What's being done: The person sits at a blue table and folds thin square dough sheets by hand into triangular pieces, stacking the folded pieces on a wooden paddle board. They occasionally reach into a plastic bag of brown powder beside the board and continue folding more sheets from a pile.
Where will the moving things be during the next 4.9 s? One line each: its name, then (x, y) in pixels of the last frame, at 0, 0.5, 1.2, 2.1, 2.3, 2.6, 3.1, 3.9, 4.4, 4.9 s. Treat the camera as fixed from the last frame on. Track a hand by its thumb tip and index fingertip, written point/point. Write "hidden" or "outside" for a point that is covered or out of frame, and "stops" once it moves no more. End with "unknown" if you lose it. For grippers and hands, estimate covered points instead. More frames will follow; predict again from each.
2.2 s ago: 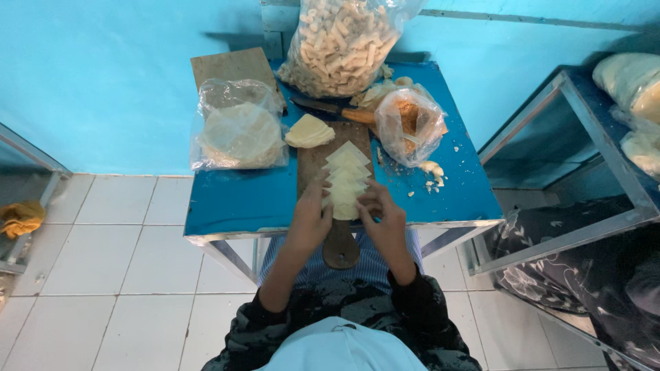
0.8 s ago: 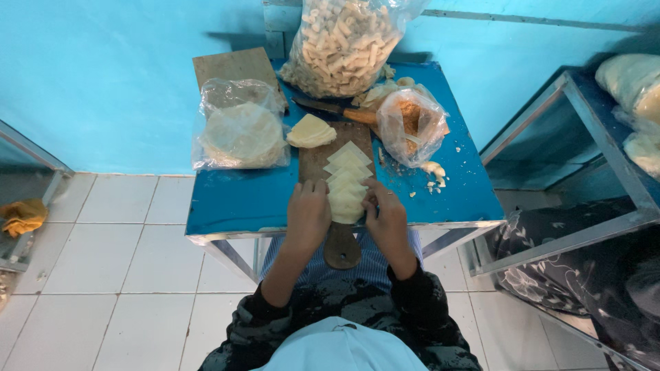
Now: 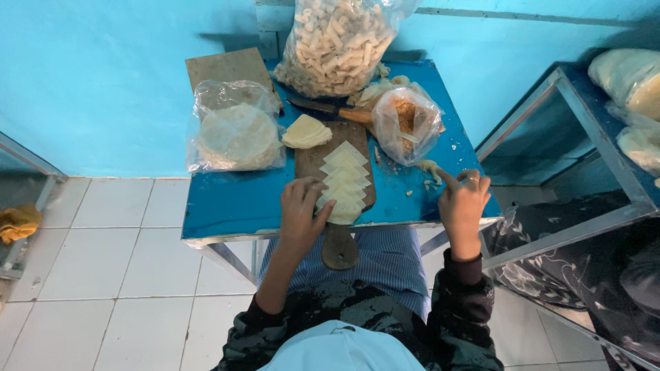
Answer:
left hand: (333, 202)/(325, 187) (331, 203)/(325, 189) (332, 209)/(329, 206) stops
right hand: (449, 189)/(439, 171) (442, 178)/(432, 168) (364, 201)/(348, 188) (365, 191)/(346, 174) (372, 183)/(356, 165) (369, 180)/(348, 166) (374, 173)/(356, 160) (369, 160)/(351, 138) (366, 155)/(352, 141) (415, 137)/(421, 123)

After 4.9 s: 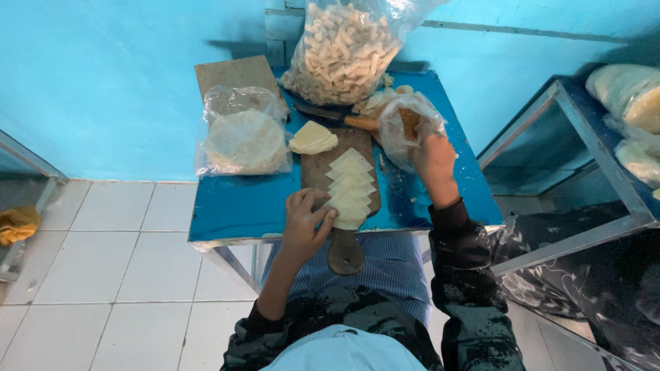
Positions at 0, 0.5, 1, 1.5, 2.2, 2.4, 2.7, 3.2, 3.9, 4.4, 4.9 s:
small plastic spoon: hidden hidden (432, 134) (432, 139) (428, 139) (430, 140) (430, 139) (431, 138) (362, 211) (361, 214) (413, 164)
left hand: (334, 213)/(332, 210) (331, 214)/(334, 213) (321, 212)/(313, 205) (335, 222)/(323, 225) (329, 217)/(320, 207) (329, 217)/(320, 206) (329, 217)/(320, 206) (328, 217)/(321, 205) (329, 212)/(321, 201) stops
right hand: (417, 145)/(423, 131) (414, 135)/(411, 110) (457, 133)/(469, 112) (458, 138)/(470, 119) (451, 137)/(461, 117) (456, 138)/(466, 119) (456, 136)/(465, 118) (460, 140)/(472, 122) (387, 215)/(398, 193) (386, 222)/(402, 203) (433, 177)/(454, 161)

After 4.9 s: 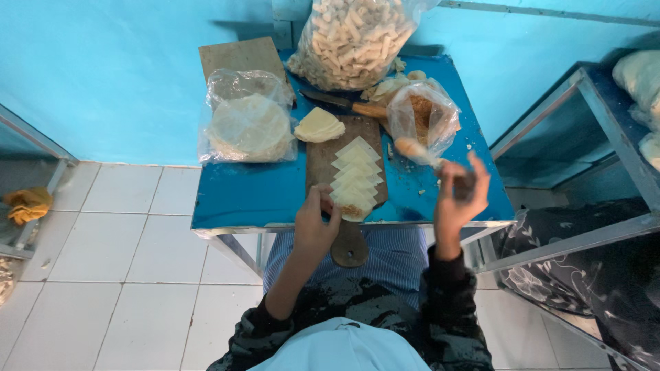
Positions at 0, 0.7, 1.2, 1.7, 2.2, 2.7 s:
left hand: (337, 206)/(328, 189) (339, 207)/(332, 187) (346, 206)/(341, 191) (346, 213)/(345, 191) (347, 217)/(347, 191) (348, 207)/(352, 186)
right hand: (442, 169)/(466, 153) (365, 215)/(383, 194) (365, 210)/(386, 188) (356, 215)/(366, 200) (364, 220)/(362, 204) (361, 205)/(370, 179)

